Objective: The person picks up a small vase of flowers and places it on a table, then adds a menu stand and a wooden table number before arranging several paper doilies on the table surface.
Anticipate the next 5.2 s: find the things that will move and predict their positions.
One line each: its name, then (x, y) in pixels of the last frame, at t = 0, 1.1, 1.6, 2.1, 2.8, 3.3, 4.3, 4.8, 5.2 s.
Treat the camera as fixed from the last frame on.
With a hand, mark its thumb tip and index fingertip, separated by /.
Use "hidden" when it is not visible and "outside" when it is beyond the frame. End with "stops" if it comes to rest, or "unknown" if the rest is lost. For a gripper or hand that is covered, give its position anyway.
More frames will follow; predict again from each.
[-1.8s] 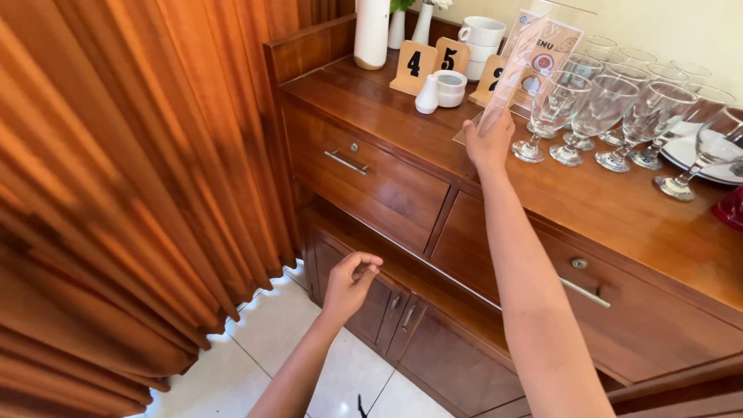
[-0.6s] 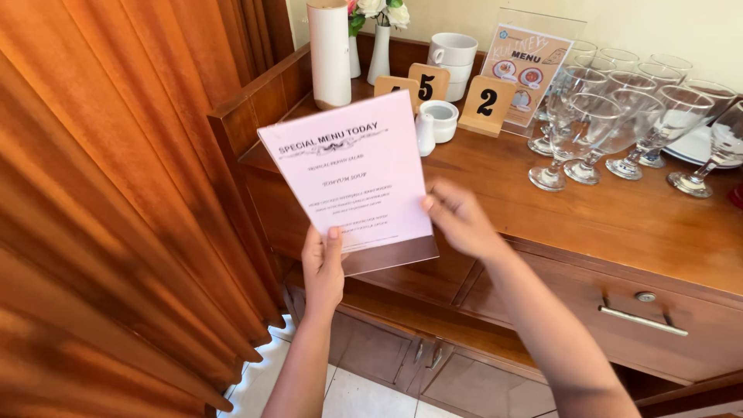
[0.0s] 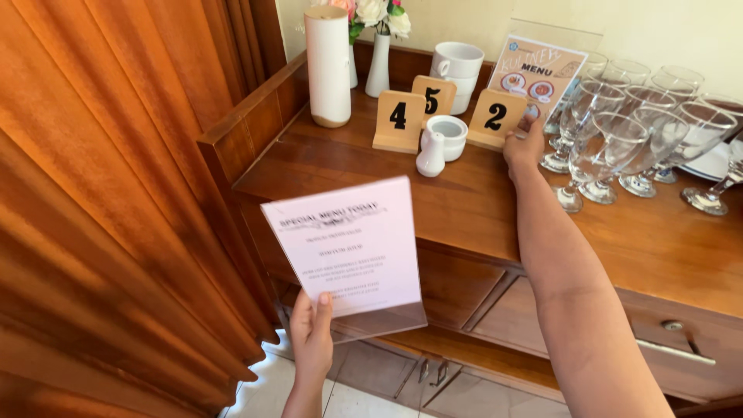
acrylic stand with pink menu: (352, 258) (399, 316) outside outside hidden hidden hidden hidden hidden
wooden table number 2: (496, 120) (626, 307) outside hidden hidden hidden hidden hidden hidden
left hand: (324, 295)/(328, 276) (372, 345)/(376, 321) outside outside unknown
right hand: (511, 131)/(527, 116) (647, 323)/(650, 315) outside unknown

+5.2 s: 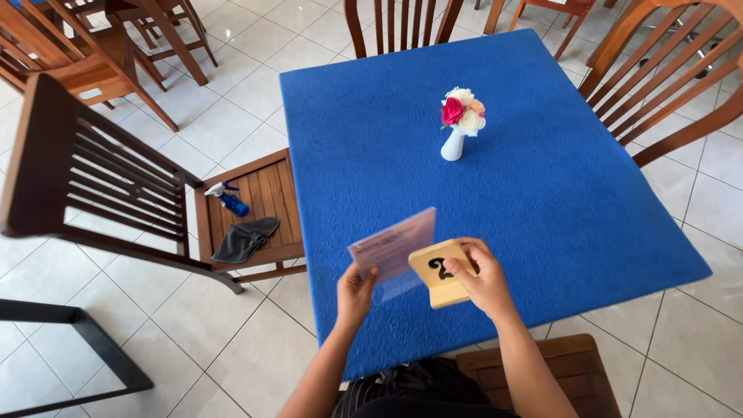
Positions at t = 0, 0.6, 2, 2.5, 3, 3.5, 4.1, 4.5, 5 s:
acrylic stand with pink menu: (392, 250) (390, 152) (421, 115) stops
wooden table number 2: (441, 272) (468, 164) (459, 149) (463, 156) (462, 156) stops
left hand: (377, 269)/(378, 258) (380, 155)/(379, 148) (431, 127)/(422, 117) (437, 130)/(425, 115) (434, 143)/(421, 125) (433, 146)/(424, 128) (405, 194)/(395, 177) (398, 218)/(390, 200) (317, 364)/(294, 350)
right hand: (449, 261)/(451, 253) (474, 164)/(474, 159) (459, 153)/(463, 147) (467, 158)/(469, 150) (468, 159)/(468, 149) (468, 159)/(468, 147) (470, 172)/(481, 151) (462, 192)/(480, 170) (373, 300)/(373, 272)

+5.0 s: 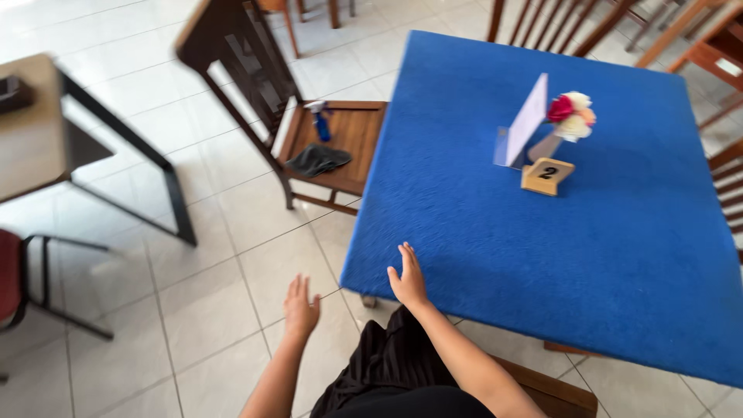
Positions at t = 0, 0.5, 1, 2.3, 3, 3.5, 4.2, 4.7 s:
left hand: (320, 291)/(307, 270) outside outside outside outside outside outside outside
right hand: (390, 265)/(402, 242) (182, 382)/(174, 370) outside outside outside outside outside outside

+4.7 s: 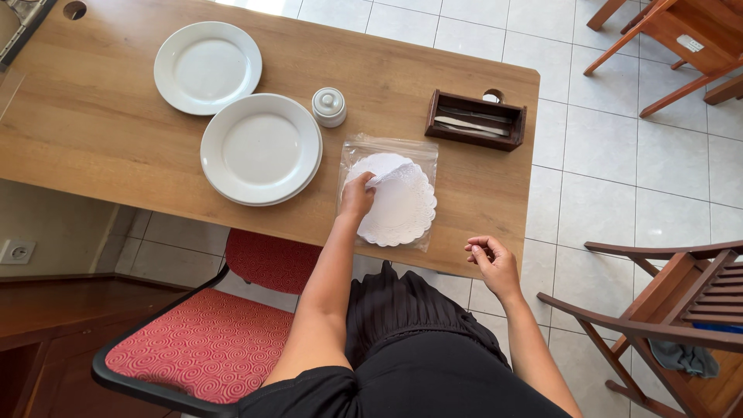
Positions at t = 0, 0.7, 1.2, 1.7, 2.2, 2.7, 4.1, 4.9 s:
stack of white paper doilies: (394, 204) (403, 228) (442, 237) (500, 256) (619, 369) outside outside outside
left hand: (372, 191)/(371, 177) (380, 212)/(378, 203) (417, 225)/(413, 217) (465, 259)/(470, 246) (599, 359)/(603, 353) outside outside outside
right hand: (475, 247)/(470, 244) (480, 268)/(475, 264) (473, 256)/(489, 241) (548, 286)/(542, 284) outside outside outside outside

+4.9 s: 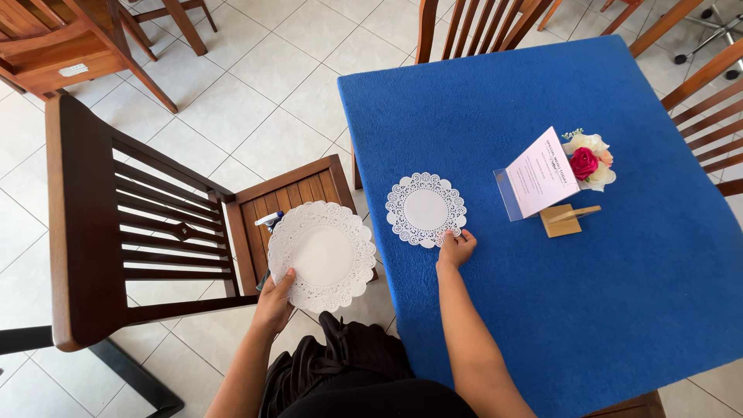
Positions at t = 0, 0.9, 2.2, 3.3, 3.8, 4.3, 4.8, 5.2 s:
stack of white paper doilies: (322, 255) (325, 263) (334, 360) outside (542, 405) (542, 354) (558, 346) (577, 343)
white paper doily: hidden hidden hidden hidden (591, 415) (620, 341) (612, 316) (628, 315)
left hand: (290, 271)/(295, 261) (290, 277)/(296, 266) (297, 356)/(314, 342) outside (517, 384)/(522, 382) (512, 351)/(513, 344) (531, 353)/(529, 342) (547, 352)/(546, 340)
right hand: (450, 227)/(465, 226) (405, 243)/(401, 240) (378, 383)/(387, 378) outside outside (681, 386)/(674, 385) (678, 345)/(675, 345) (688, 354)/(717, 354)

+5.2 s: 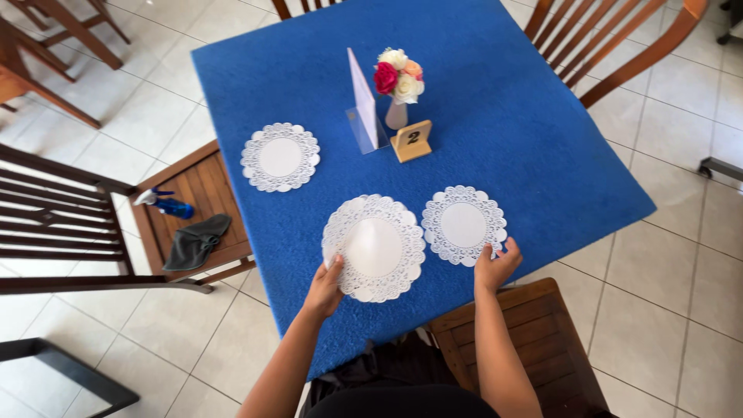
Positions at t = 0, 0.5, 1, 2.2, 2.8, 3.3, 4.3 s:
stack of white paper doilies: (373, 247) (362, 254) (354, 277) (356, 268) (415, 196) (443, 178) (453, 172)
white paper doily: hidden hidden hidden (384, 257) (489, 131) (505, 79) (509, 76)
left hand: (338, 258)/(349, 250) (327, 264)/(341, 256) (317, 284)/(331, 277) (320, 271)/(334, 259) (381, 196)/(389, 192) (412, 177)/(421, 179) (426, 175)/(428, 168)
right hand: (490, 243)/(511, 238) (409, 240)/(412, 229) (392, 273)/(402, 256) (425, 253)/(430, 255) (524, 135)/(525, 138) (529, 91)/(531, 93) (488, 128)/(478, 133)

